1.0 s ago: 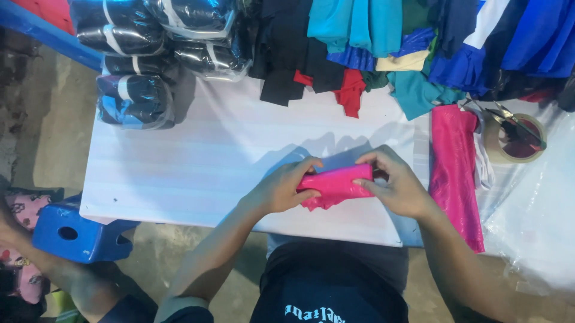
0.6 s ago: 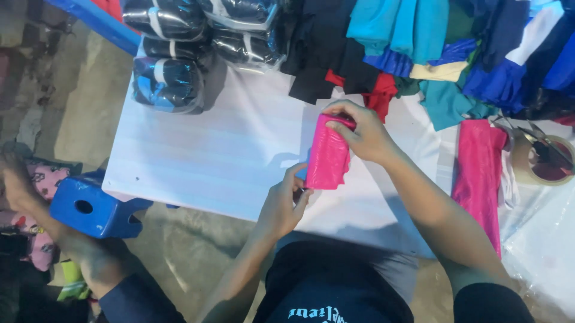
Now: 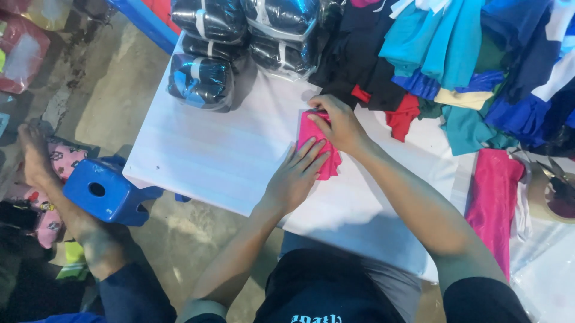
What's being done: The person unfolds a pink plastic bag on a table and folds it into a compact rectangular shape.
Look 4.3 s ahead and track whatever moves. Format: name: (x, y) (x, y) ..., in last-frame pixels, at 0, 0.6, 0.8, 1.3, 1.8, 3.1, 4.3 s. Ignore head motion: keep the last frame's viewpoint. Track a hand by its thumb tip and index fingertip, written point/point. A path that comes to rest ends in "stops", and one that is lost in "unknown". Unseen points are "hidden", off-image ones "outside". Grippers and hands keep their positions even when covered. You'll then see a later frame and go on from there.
small folded pink plastic bag: (317, 145) (316, 132) (312, 127) (310, 134) (292, 129) stops
long pink plastic bag: (491, 211) (491, 211) (491, 211) (491, 211) (491, 211) (502, 228) (392, 188)
left hand: (318, 171)/(330, 154) (320, 172)/(331, 164) (310, 167)/(327, 157) (298, 154)/(297, 137) (277, 150)/(279, 137) (474, 219)/(482, 222) (341, 170)/(352, 154)
right hand: (312, 115)/(308, 104) (322, 121)/(316, 114) (313, 114)/(308, 106) (319, 144)/(324, 125) (304, 140)/(311, 125) (472, 245)/(473, 236) (432, 174)/(435, 157)

